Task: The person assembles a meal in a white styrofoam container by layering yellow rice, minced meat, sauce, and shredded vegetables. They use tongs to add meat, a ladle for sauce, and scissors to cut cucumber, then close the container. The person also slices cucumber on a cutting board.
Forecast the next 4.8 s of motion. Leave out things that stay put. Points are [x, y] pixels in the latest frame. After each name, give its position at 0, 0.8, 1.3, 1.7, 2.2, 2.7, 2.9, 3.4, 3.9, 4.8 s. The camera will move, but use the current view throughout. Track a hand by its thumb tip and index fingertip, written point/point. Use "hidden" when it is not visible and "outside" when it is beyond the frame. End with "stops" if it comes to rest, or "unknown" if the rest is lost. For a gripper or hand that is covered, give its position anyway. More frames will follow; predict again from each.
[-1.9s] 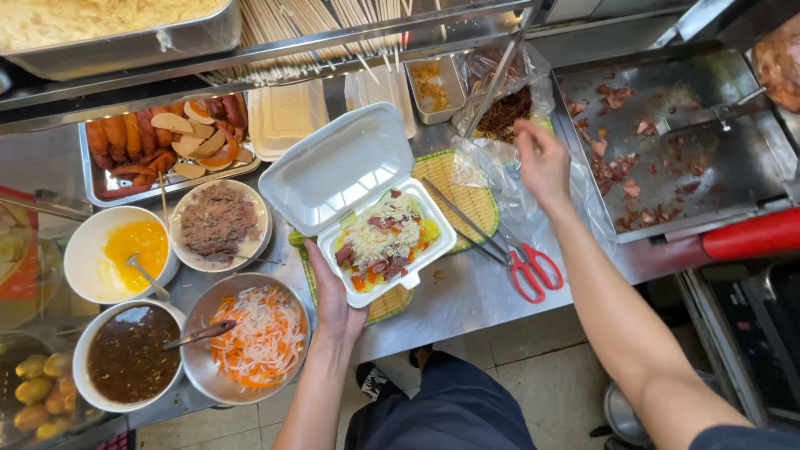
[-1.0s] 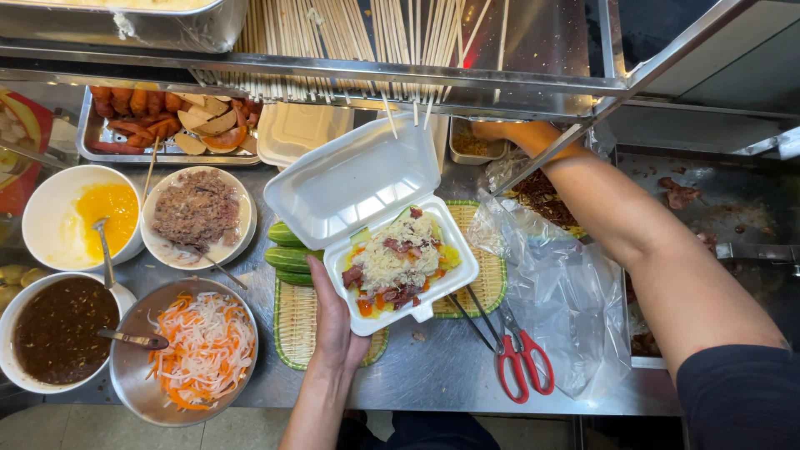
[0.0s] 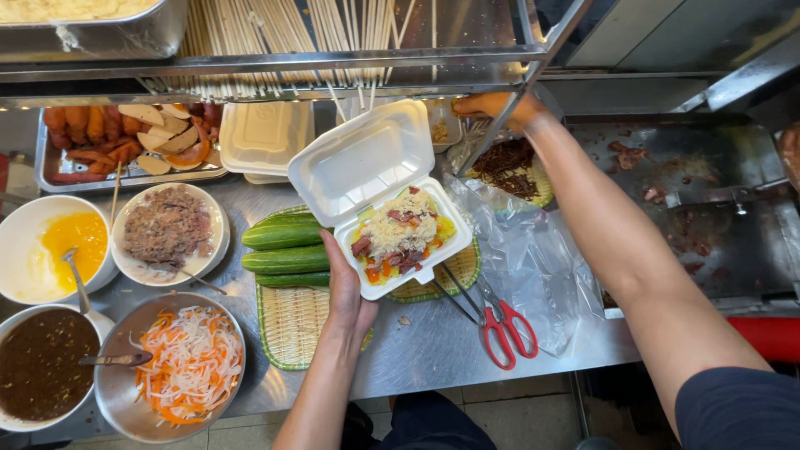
white styrofoam box of rice with toppings: [381, 202] [381, 225] [322, 260] [94, 443] outside outside outside outside outside outside
ladle with brown handle: [115, 360] [115, 360] [115, 360] [101, 363] [84, 366] [59, 331] [24, 363] outside outside [62, 349]
pinch of fried shallots: [456, 108] [412, 233] hidden hidden hidden hidden hidden hidden hidden hidden
left hand: [325, 235]/[364, 211] [329, 240]/[380, 212] [281, 273]/[335, 238] outside/[130, 404] outside outside outside outside outside outside
right hand: [459, 109]/[457, 98] [430, 226]/[420, 207] [410, 230]/[399, 208] [271, 291]/[257, 230] [145, 333]/[134, 320] [95, 273]/[104, 273] [62, 288]/[70, 289] [1, 395]/[21, 387] outside/[20, 367] [107, 339]/[97, 326]

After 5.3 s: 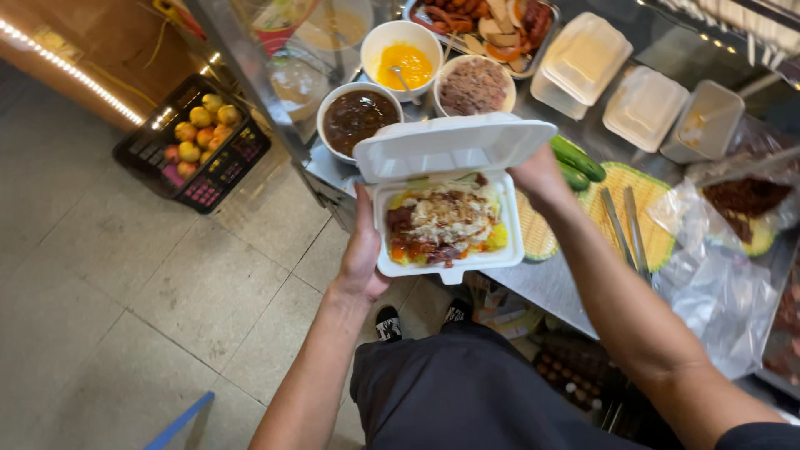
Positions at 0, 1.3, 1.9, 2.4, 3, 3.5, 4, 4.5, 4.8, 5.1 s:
white styrofoam box of rice with toppings: [450, 190] [756, 292] [664, 140] [670, 74] stops
left hand: [362, 186]/[414, 173] [662, 259]/[677, 270] [572, 226]/[586, 232] [656, 248]/[667, 227] outside outside unknown
right hand: [486, 149]/[480, 142] [722, 287]/[713, 256] [671, 127]/[674, 137] [661, 231]/[661, 221] outside outside outside outside outside outside

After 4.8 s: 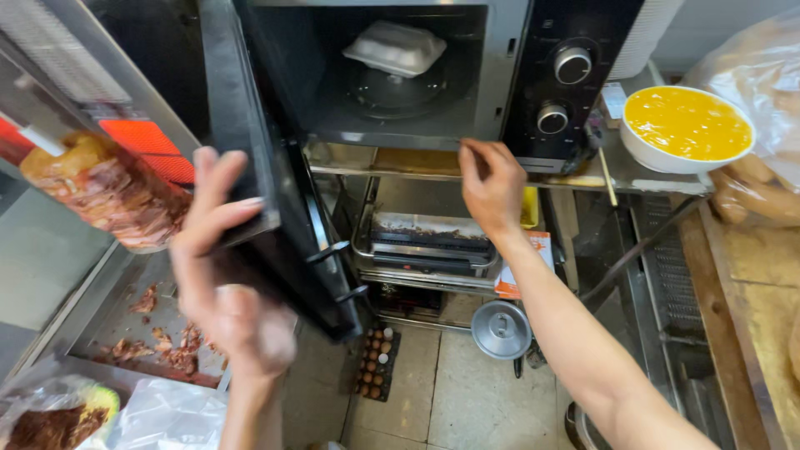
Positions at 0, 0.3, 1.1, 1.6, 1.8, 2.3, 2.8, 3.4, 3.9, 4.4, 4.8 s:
white styrofoam box of yellow rice: [395, 48] [438, 46] outside outside outside outside outside outside outside outside outside
black microwave door: [275, 175] [220, 174] [74, 169] stops
left hand: [264, 263]/[259, 197] [59, 256]/[62, 213] [300, 405]/[337, 387] outside outside outside outside unknown
right hand: [469, 148]/[475, 135] [470, 30]/[482, 35] [406, 297]/[394, 261] outside outside outside outside outside outside outside [59, 412]/[75, 385]

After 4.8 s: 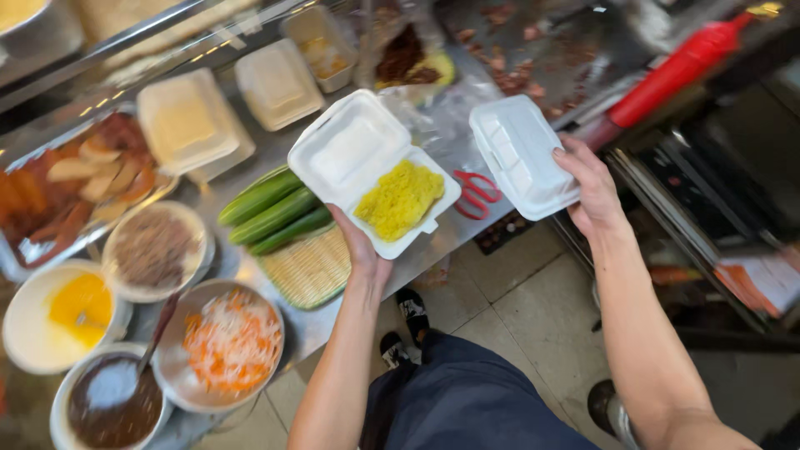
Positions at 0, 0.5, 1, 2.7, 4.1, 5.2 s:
white styrofoam box of rice with toppings: [525, 156] outside outside hidden hidden hidden
white styrofoam box of yellow rice: [374, 172] [584, 82] [592, 150] [486, 154] [145, 350] [137, 352]
long metal spoon: hidden hidden hidden hidden [194, 209] [233, 216]
left hand: [325, 209]/[357, 183] [538, 75]/[570, 69] [555, 131]/[576, 132] [433, 169]/[469, 158] [120, 422]/[143, 366] [112, 427]/[133, 369]
right hand: [552, 155]/[543, 137] outside outside unknown

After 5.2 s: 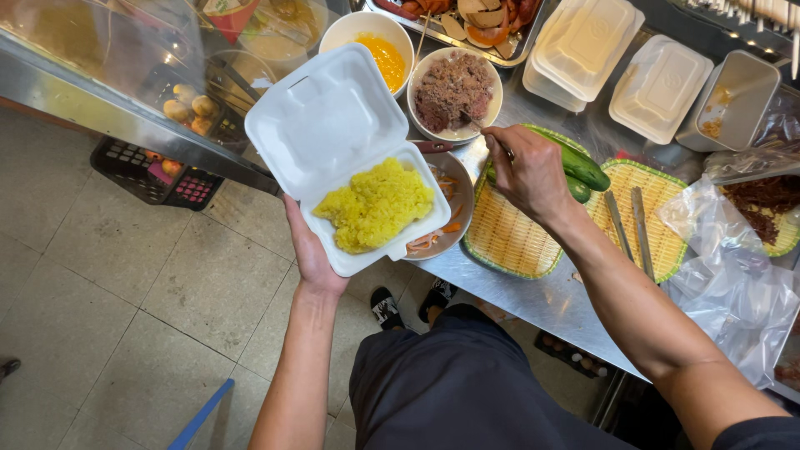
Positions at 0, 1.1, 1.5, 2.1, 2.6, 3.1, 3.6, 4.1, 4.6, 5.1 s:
white styrofoam box of yellow rice: [348, 162] [357, 167] [357, 169] [375, 119] [365, 112] [370, 109] [363, 100] [374, 117] [364, 155] [483, 142]
long metal spoon: [484, 130] [487, 143] [485, 149] [467, 154] [465, 190] [523, 127] [528, 165] [524, 132] [508, 113] hidden
left hand: [285, 195]/[328, 164] [295, 194]/[338, 165] [295, 194]/[339, 166] [323, 166]/[353, 135] [320, 167]/[351, 128] [310, 170]/[347, 127] [310, 161]/[340, 119] [307, 170]/[348, 129] [297, 193]/[340, 157] [400, 155]/[451, 136]
right hand: [490, 142]/[487, 135] [475, 144]/[470, 140] [484, 150]/[479, 146] [497, 199]/[491, 182] [520, 205]/[505, 195] [589, 142]/[564, 130] [575, 163]/[557, 153] [578, 127]/[560, 123] [539, 119]/[529, 111] [568, 173]/[564, 168]

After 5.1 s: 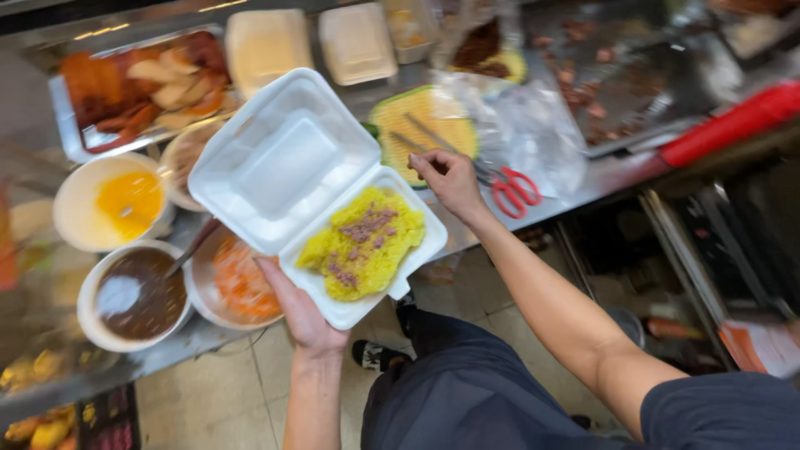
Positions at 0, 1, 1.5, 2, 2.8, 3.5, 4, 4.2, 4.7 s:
white styrofoam box of yellow rice: [318, 200] [563, 147] [604, 163] [570, 171] [543, 139] [470, 192] [502, 183] [507, 175] [508, 162]
red squeeze bottle: [732, 126] [786, 140] outside outside [711, 137] [746, 144] stops
red-handled scissors: [508, 188] [508, 188] [508, 188] [508, 188] [508, 188] [508, 188] [508, 188] [648, 166] [663, 134]
left hand: [258, 260]/[294, 213] [521, 170]/[545, 154] [548, 175]/[571, 163] [521, 191]/[546, 175] [508, 165]/[533, 146] [434, 215]/[454, 197] [461, 190]/[466, 208] [465, 180]/[460, 189] [421, 179]/[420, 183]
right hand: [421, 159]/[418, 158] outside/[783, 130] [746, 197]/[787, 166] [792, 176]/outside [768, 133]/[710, 135] [608, 185]/[602, 181] [566, 190]/[566, 163] [558, 203]/[558, 177] [561, 205]/[563, 178]

